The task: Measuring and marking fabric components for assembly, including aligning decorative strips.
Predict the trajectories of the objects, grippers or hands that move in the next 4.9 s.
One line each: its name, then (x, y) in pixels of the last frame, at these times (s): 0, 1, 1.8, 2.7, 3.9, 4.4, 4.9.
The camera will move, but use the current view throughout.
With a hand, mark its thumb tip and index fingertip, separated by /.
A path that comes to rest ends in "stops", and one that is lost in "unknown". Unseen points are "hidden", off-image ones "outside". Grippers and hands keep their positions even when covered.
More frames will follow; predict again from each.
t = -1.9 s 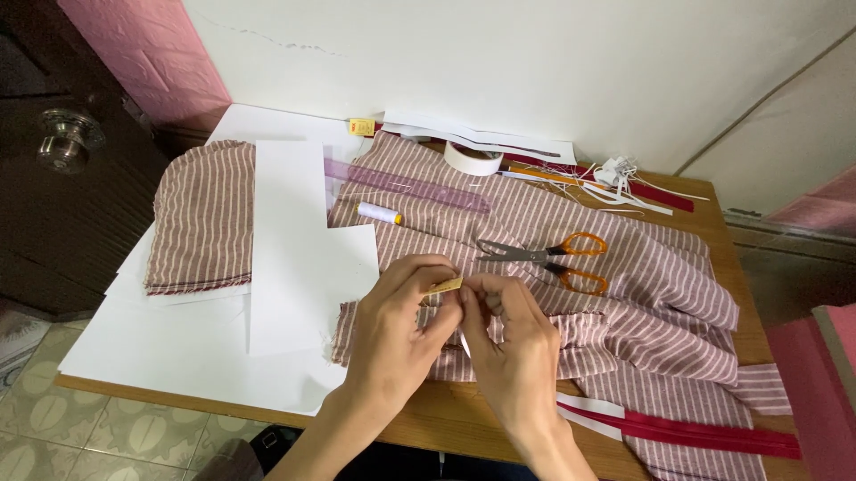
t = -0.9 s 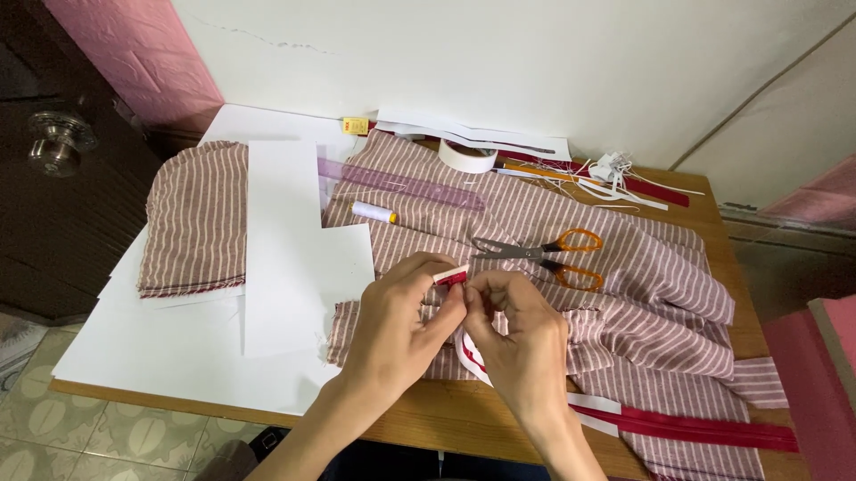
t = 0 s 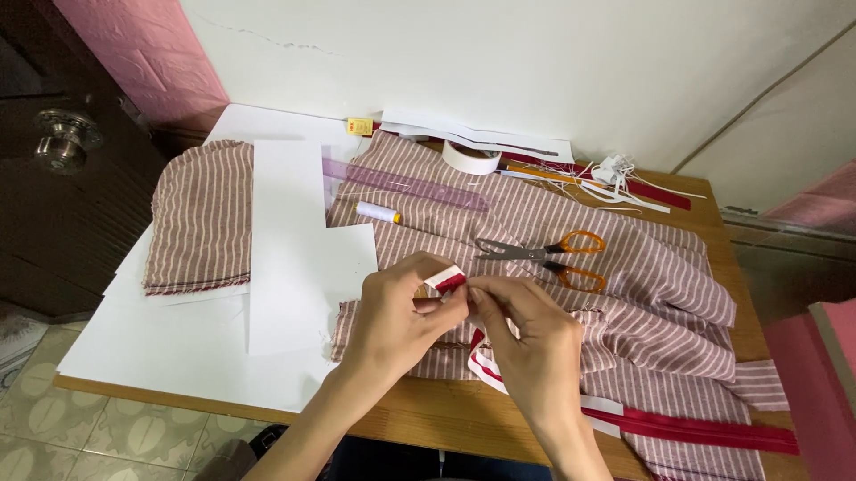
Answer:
red zipper with yellow tag: (495, 374) (581, 407) (574, 408) (578, 409) (539, 363) (523, 348) (519, 352)
white tape backing strip: (601, 404) (597, 399) (592, 401) (592, 402) (684, 441) hidden hidden
white tape backing strip: (602, 426) (597, 422) (595, 424) (597, 425) (485, 344) (467, 351) (464, 351)
left hand: (467, 301)/(462, 288) (461, 299)/(459, 287) (433, 266)/(434, 266) (454, 261)/(448, 258) (377, 268)/(370, 276) (355, 289)/(355, 295) (362, 289)/(380, 296)
right hand: (477, 302)/(472, 282) (476, 302)/(478, 283) (481, 303)/(475, 295) (440, 276)/(443, 293) outside unknown

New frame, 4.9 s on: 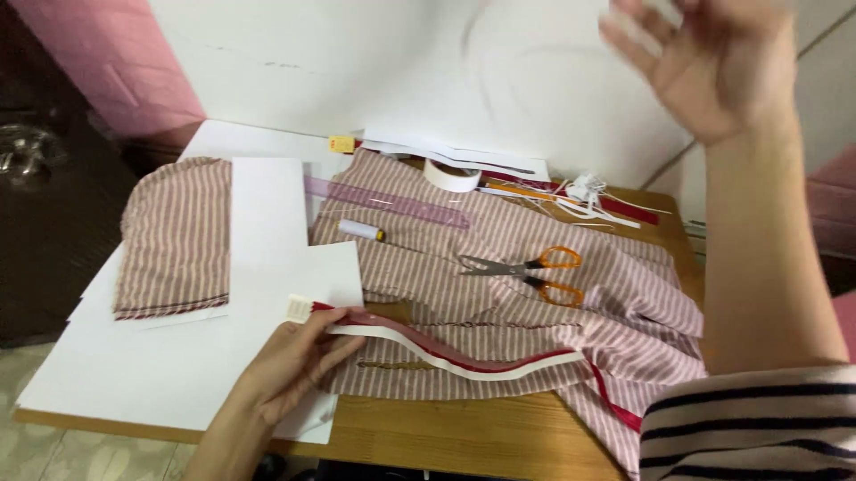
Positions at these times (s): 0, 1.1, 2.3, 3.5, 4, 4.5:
red zipper with yellow tag: (502, 366) (510, 361) (526, 353) (486, 347) (496, 352) (492, 359)
white tape backing strip: (448, 366) (454, 375) (533, 365) (566, 378) hidden hidden
left hand: (346, 307)/(364, 313) (354, 333)/(355, 345) (407, 356)/(415, 340) (330, 279)/(332, 277) (302, 288)/(309, 286) (303, 343)/(313, 338)

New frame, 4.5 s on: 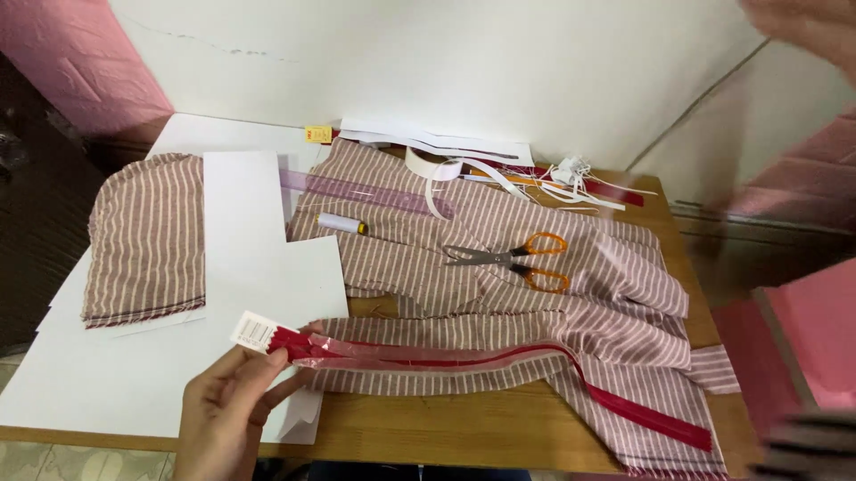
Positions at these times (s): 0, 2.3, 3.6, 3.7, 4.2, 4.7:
red zipper with yellow tag: (481, 359) (510, 461) (530, 432) (526, 427) (527, 455) (523, 408)
left hand: (282, 354)/(293, 347) (195, 479)/(284, 449) (291, 403)/(273, 407) (298, 406)/(264, 382) (314, 403)/(309, 401) (314, 399)/(318, 402)
right hand: (829, 84)/(805, 89) (566, 421)/(552, 406) (661, 433)/(661, 433) (652, 431)/(650, 435) (663, 463)/(668, 466) (646, 435)/(641, 434)

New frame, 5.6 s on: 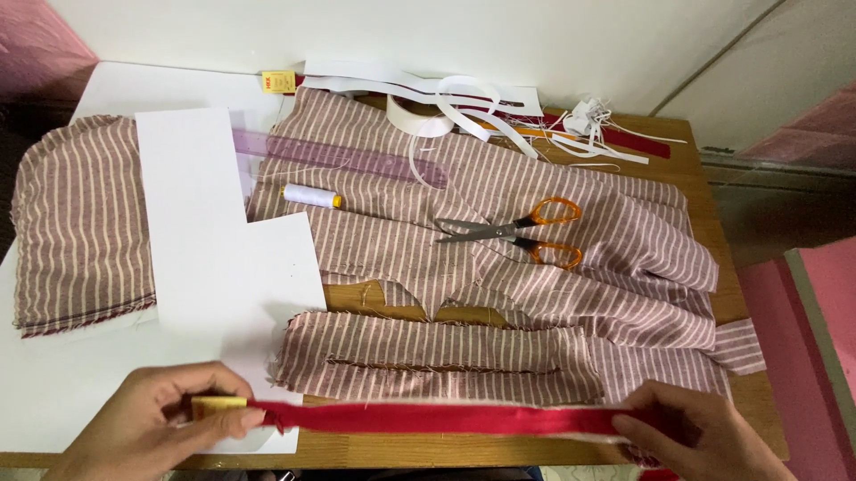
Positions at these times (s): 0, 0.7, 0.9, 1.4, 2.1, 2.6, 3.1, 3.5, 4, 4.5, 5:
red zipper with yellow tag: (495, 420) (486, 372) (490, 384) (498, 392) (493, 378) (497, 377) (497, 376) (504, 383) (510, 422) (510, 385) (505, 384)
left hand: (259, 416)/(262, 424) (289, 365)/(279, 373) (291, 365)/(276, 374) (295, 385)/(283, 392) (300, 368)/(286, 381) (307, 359)/(293, 371) (311, 357)/(295, 369) (313, 370)/(297, 380) (333, 401)/(331, 399) (329, 366)/(325, 378) (328, 359)/(318, 376)
right hand: (619, 423)/(618, 430) (597, 379)/(609, 391) (597, 390)/(616, 401) (594, 399)/(628, 399) (597, 384)/(626, 389) (597, 385)/(626, 385) (598, 385)/(630, 387) (614, 386)/(647, 390) (639, 407)/(672, 426) (632, 397)/(670, 414) (624, 394)/(660, 398)

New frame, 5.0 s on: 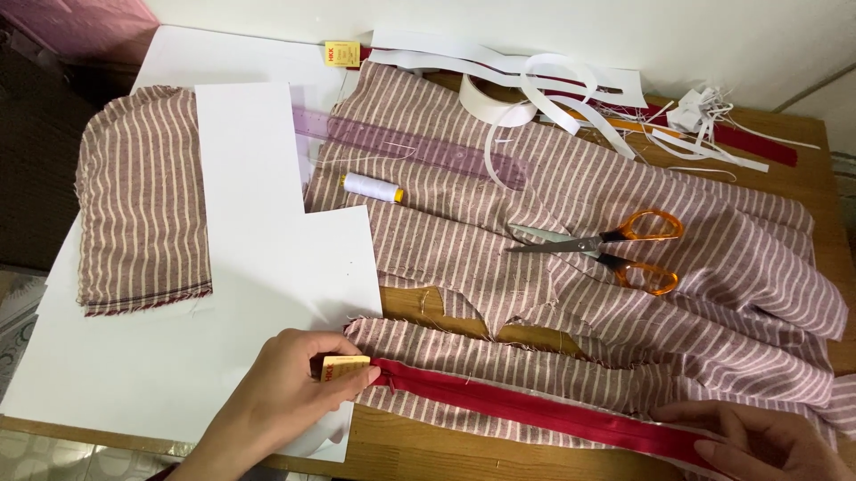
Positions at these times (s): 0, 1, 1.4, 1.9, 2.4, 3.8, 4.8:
left hand: (381, 373)/(369, 388) (378, 370)/(371, 382) (374, 369)/(361, 391) (371, 371)/(362, 384) (368, 375)/(352, 380) (484, 471)/(507, 385) (526, 469)/(524, 465)
right hand: (701, 439)/(749, 454) (681, 429)/(734, 448) (686, 435)/(741, 462) (680, 426)/(734, 451) (664, 415)/(746, 437) (665, 434)/(722, 458) (687, 419)/(706, 397)

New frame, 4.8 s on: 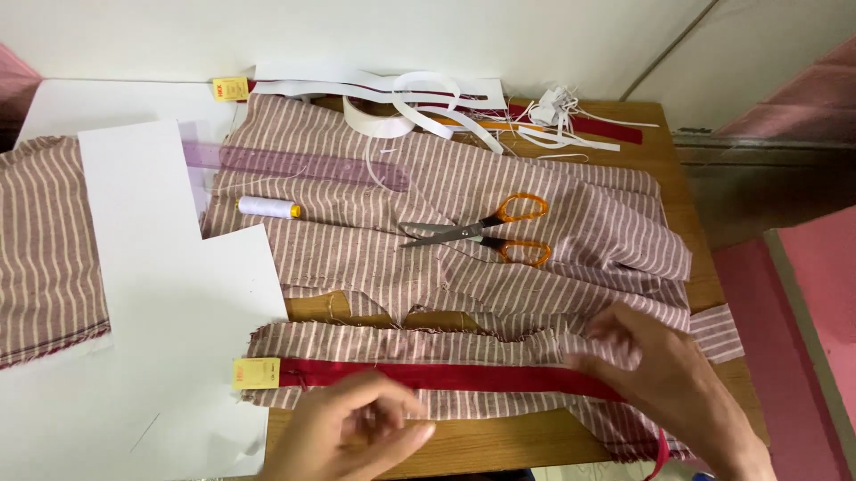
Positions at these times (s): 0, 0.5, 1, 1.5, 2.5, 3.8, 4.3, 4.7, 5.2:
red zipper with yellow tag: (475, 378) (418, 388) (460, 412) (448, 442) (426, 364) (439, 249) (438, 254) (441, 262) (440, 267)
narrow striped fabric piece with slit: (412, 371) (389, 372) (454, 405) (420, 357) (407, 329) (429, 232) (431, 241) (432, 247) (431, 257)
left hand: (428, 434)/(426, 431) (358, 361)/(438, 434) (431, 462)/(430, 413) (411, 362)/(419, 360) (400, 312)/(394, 338) (426, 216)/(427, 197) (424, 228)/(423, 212) (427, 234)/(421, 242) (435, 245)/(417, 245)
right hand: (567, 365)/(585, 344) (508, 416)/(498, 411) outside/(383, 465) (654, 394)/(591, 310) (454, 319)/(466, 271) (454, 216)/(475, 172) (447, 225)/(463, 176) (437, 228)/(456, 173) (458, 236)/(478, 190)

